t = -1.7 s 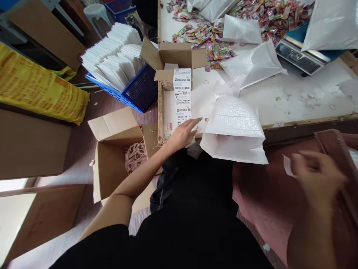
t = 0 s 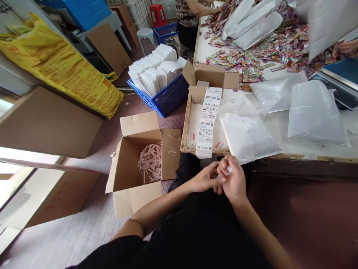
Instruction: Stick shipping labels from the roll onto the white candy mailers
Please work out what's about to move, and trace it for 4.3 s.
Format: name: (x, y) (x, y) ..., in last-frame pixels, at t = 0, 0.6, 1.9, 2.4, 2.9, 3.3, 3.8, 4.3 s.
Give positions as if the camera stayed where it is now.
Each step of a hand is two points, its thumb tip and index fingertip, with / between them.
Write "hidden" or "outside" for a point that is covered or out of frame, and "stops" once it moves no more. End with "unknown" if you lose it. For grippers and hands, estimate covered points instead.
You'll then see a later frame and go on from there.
strip of shipping labels: (208, 121) (202, 124) (202, 116) (203, 120) (205, 118) (206, 120) (211, 124) (225, 123)
white bubble mailer: (315, 114) (315, 114) (315, 114) (315, 114) (315, 114) (319, 112) (260, 122) (265, 143)
thin adhesive liner strip: (225, 172) (142, 155) hidden hidden hidden hidden hidden hidden
single shipping label: (204, 148) (204, 148) (243, 133) (246, 132) hidden hidden hidden hidden
left hand: (224, 175)/(223, 168) (155, 151)/(152, 147) (200, 136)/(203, 137) (201, 135)/(204, 136) (201, 135)/(204, 136) (202, 135)/(205, 137) (202, 137)/(199, 133) (231, 147)/(227, 146)
right hand: (229, 157)/(225, 161) (206, 130)/(209, 124) (239, 129)/(241, 121) (254, 130)/(266, 132) outside/(354, 156) (291, 113)/(293, 116) (284, 145)/(289, 142) (297, 138)/(294, 132)

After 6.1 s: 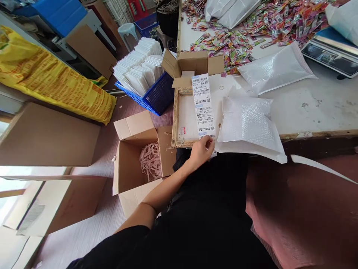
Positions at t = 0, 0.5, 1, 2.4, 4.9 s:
strip of shipping labels: (204, 108) (204, 108) (204, 108) (208, 107) (186, 112)
white bubble mailer: (249, 127) (249, 127) hidden (245, 120) (233, 118)
left hand: (216, 143)/(214, 146) (198, 164)/(202, 165) (154, 151)/(141, 141) (200, 127)/(196, 128) (190, 123)/(193, 123)

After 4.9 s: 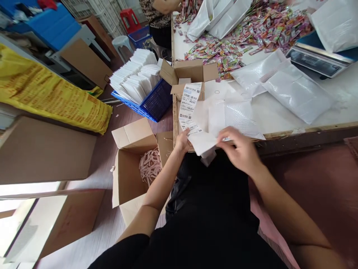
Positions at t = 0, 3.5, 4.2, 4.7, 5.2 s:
strip of shipping labels: (189, 116) (197, 110) stops
white bubble mailer: (298, 93) (269, 69) (243, 125) (241, 124) (239, 125)
left hand: (191, 127)/(193, 127) (222, 72)/(225, 77) (221, 141)/(217, 149) (218, 140)/(214, 149) (207, 139)/(209, 134)
right hand: (224, 138)/(223, 142) (320, 72)/(313, 72) (219, 152)/(220, 150) (236, 153)/(237, 155) unknown

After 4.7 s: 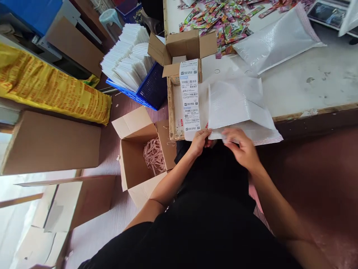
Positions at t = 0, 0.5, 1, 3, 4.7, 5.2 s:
strip of shipping labels: (190, 97) (190, 97) (190, 97) (181, 91) (185, 97) (185, 97)
white bubble mailer: (239, 108) (237, 110) (236, 108) (218, 108) hidden hidden
thin adhesive liner strip: (218, 134) hidden hidden hidden hidden (161, 140)
left hand: (213, 128)/(209, 138) (202, 127)/(204, 122) (208, 121)/(202, 130) (186, 113)/(189, 116) (238, 165)/(242, 154) (158, 146)/(160, 143)

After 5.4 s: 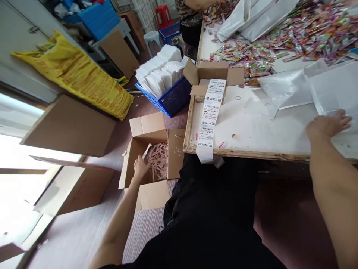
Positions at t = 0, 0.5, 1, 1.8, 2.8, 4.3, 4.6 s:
white bubble mailer: (328, 103) (300, 118) (271, 137) (257, 154) (256, 136) stops
thin adhesive liner strip: hidden hidden hidden hidden (313, 208) (214, 161) (149, 164)

